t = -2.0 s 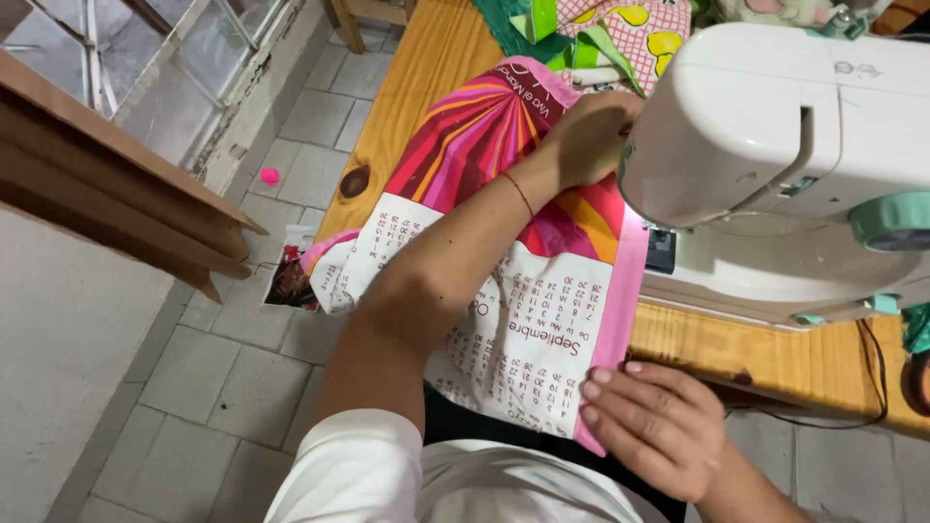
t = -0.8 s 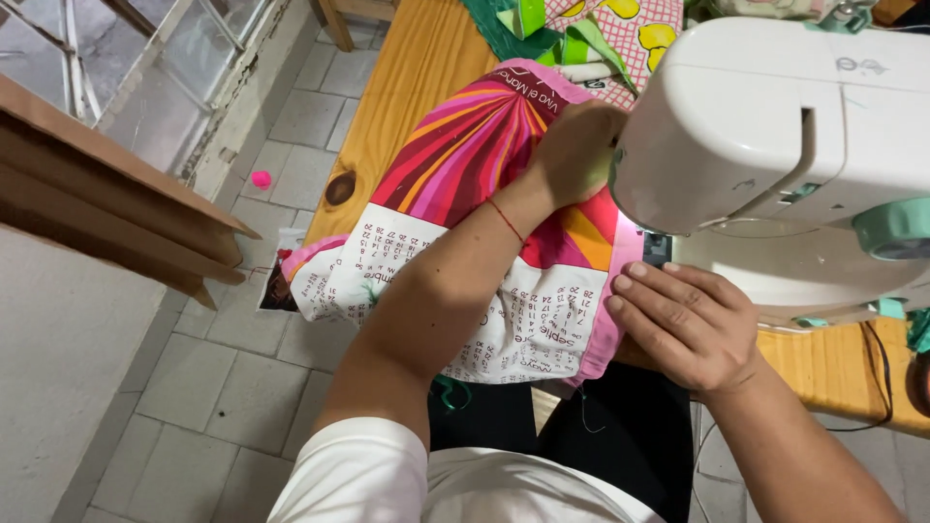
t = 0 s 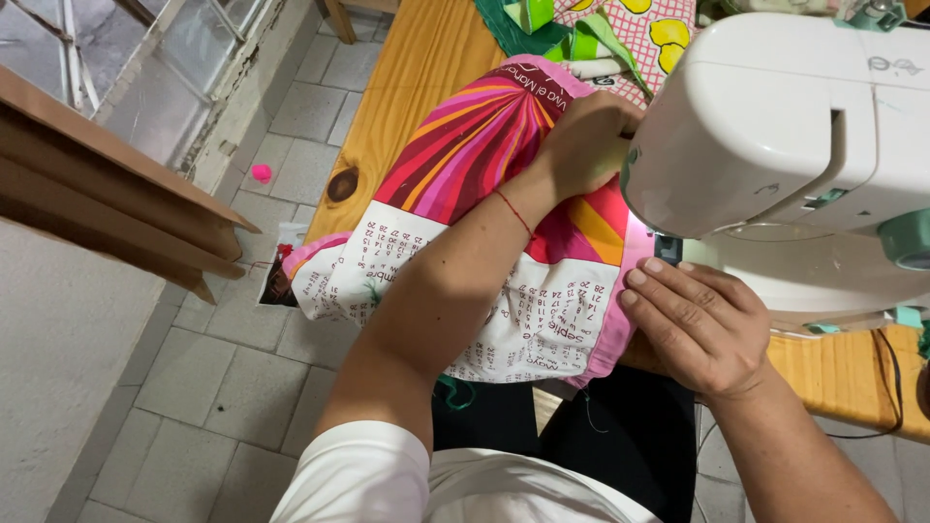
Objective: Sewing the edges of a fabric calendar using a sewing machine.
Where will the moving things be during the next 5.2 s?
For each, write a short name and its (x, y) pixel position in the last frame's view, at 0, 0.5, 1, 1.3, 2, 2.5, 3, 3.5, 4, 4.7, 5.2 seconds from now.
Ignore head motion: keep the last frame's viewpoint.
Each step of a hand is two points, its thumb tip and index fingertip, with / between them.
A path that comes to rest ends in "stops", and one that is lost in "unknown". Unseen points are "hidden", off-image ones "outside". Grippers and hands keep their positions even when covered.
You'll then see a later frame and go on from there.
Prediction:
pink-edged fabric calendar: (488, 240) (489, 238) (489, 236) (490, 234) (487, 233) (476, 251) (471, 263) (476, 239) (491, 233) stops
left hand: (620, 155)/(612, 169) (636, 155)/(618, 165) (652, 146)/(637, 168) (655, 145)/(625, 160) (621, 123)/(618, 123) (585, 183)/(568, 179) (474, 180)/(475, 189) unknown
right hand: (635, 304)/(622, 294) (619, 307)/(625, 289) (619, 302)/(629, 282) (623, 295)/(629, 278) (626, 294)/(630, 278) (633, 288)/(625, 281) (631, 289)/(623, 284) (626, 318)/(610, 309) (622, 318)/(618, 319) (617, 318)/(615, 310) (619, 329)/(614, 310)

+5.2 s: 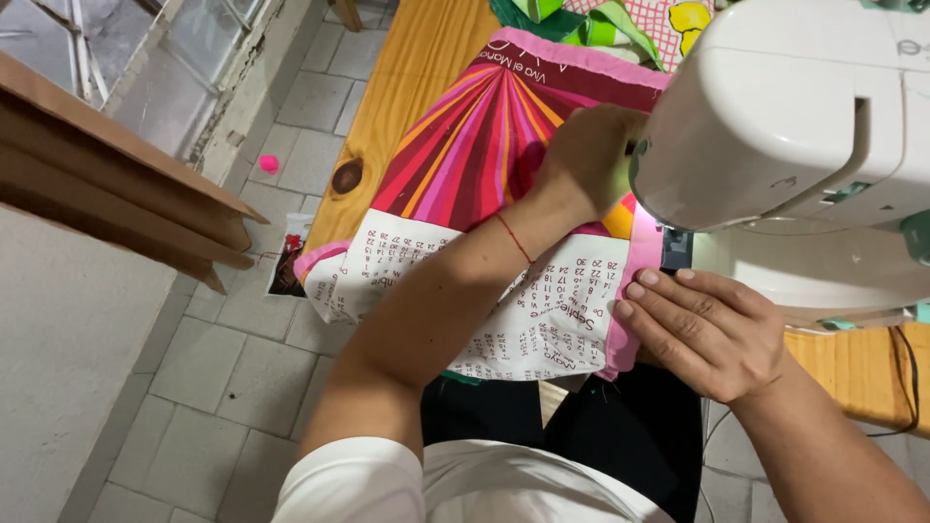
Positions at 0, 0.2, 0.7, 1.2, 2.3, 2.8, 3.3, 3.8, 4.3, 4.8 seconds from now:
pink-edged fabric calendar: (491, 227) (489, 224) (493, 222) (494, 222) (495, 219) (493, 220) (494, 217) (494, 212) stops
left hand: (634, 149)/(652, 165) (626, 151)/(634, 167) (626, 146)/(624, 164) (641, 141)/(626, 158) (640, 139)/(658, 160) (643, 120)/(647, 137) (501, 185)/(475, 117) (648, 158)/(637, 173) (625, 153)/(633, 165) (641, 138)/(626, 162)
right hand: (623, 325)/(619, 306) (624, 321)/(619, 305) (630, 306)/(625, 298) (639, 317)/(629, 289) (638, 290)/(629, 277) (633, 300)/(628, 291) (634, 309)/(627, 304) (642, 319)/(628, 303) (642, 322)/(630, 298) (642, 315)/(626, 295)

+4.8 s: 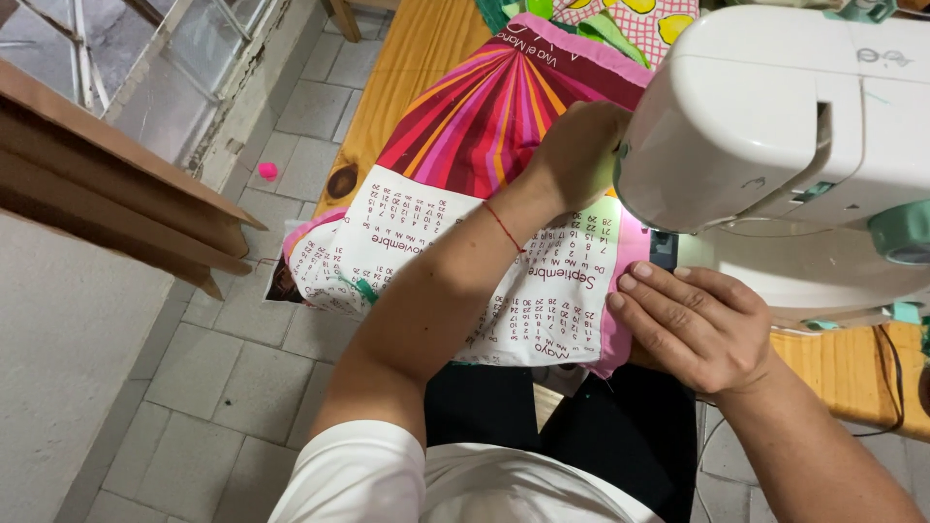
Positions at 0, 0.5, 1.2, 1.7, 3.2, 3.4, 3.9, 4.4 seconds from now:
left hand: (626, 146)/(612, 169) (626, 142)/(608, 161) (615, 143)/(607, 160) (631, 148)/(632, 168) (575, 187)/(566, 184) (486, 243)/(458, 186) (545, 169)/(549, 162) (619, 165)/(624, 169)
right hand: (626, 317)/(610, 298) (618, 327)/(615, 294) (618, 308)/(613, 288) (621, 304)/(611, 290) (616, 322)/(612, 302) (610, 331)/(605, 329) (577, 492)/(567, 464) (609, 330)/(607, 303)

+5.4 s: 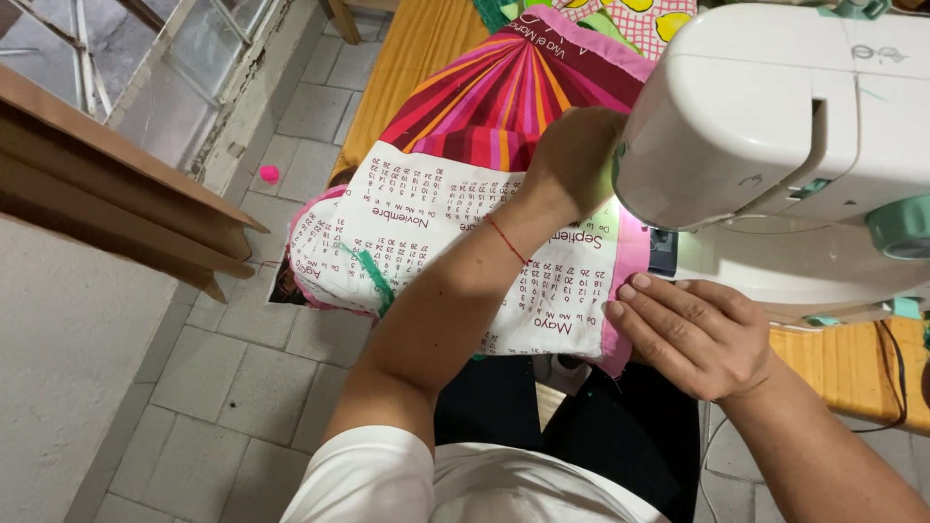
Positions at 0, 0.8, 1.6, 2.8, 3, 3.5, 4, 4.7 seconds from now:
left hand: (614, 150)/(627, 167) (619, 141)/(618, 166) (623, 129)/(619, 165) (625, 151)/(640, 164) (625, 151)/(642, 163) (598, 158)/(611, 172) (614, 160)/(604, 171) (622, 152)/(618, 173)
right hand: (617, 310)/(610, 305) (624, 301)/(612, 299) (623, 326)/(616, 293) (619, 312)/(616, 277) (619, 315)/(618, 274) (615, 335)/(604, 329) (614, 344)/(609, 339) (618, 336)/(610, 332)

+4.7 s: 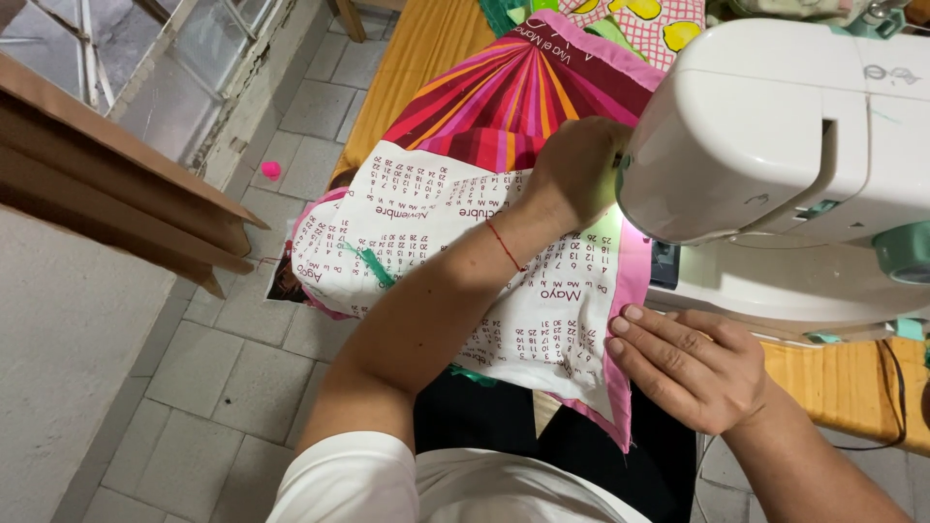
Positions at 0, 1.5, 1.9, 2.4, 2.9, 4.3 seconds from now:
pink-edged fabric calendar: (485, 209) (485, 209) (485, 208) (485, 207) (482, 215) (493, 229)
left hand: (628, 161)/(624, 182) (623, 158)/(642, 171) (639, 155)/(651, 164) (656, 149)/(669, 150) (610, 208)/(625, 180) (612, 472)/(602, 473)
right hand: (620, 349)/(612, 345) (627, 353)/(610, 333) (623, 361)/(607, 350) (627, 363)/(609, 355) (597, 416)/(595, 414) (616, 451)/(599, 437)

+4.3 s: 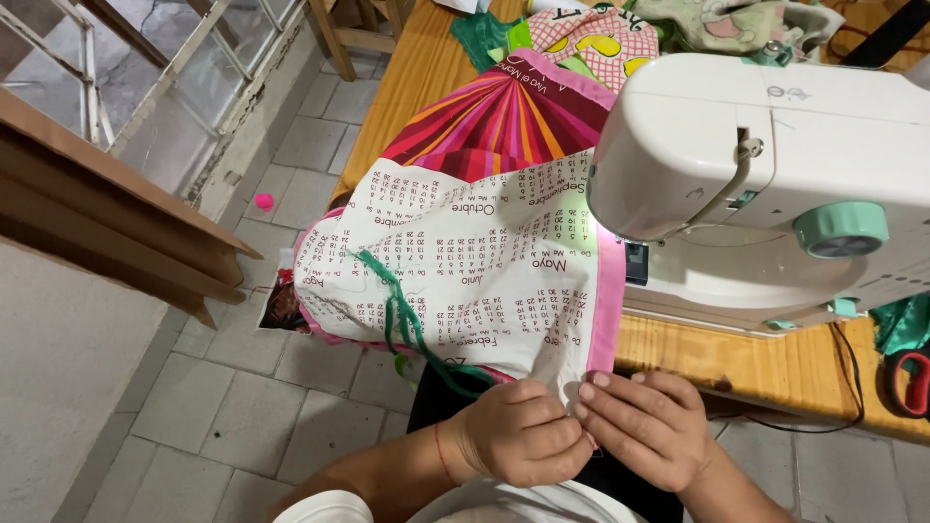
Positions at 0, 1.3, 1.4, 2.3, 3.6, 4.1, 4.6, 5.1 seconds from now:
left hand: (591, 441)/(583, 445) (582, 165)/(587, 181) (585, 168)/(591, 184) (586, 169)/(595, 186) (391, 194)/(397, 194) (549, 340)/(556, 307) (586, 410)/(582, 409) (579, 419)/(573, 420)
right hand: (595, 424)/(580, 415) (578, 387)/(568, 380) (577, 387)/(568, 379) (583, 381)/(572, 377) (588, 392)/(573, 389) (580, 401)/(576, 398) (592, 419)/(590, 419) (596, 414)/(583, 408)

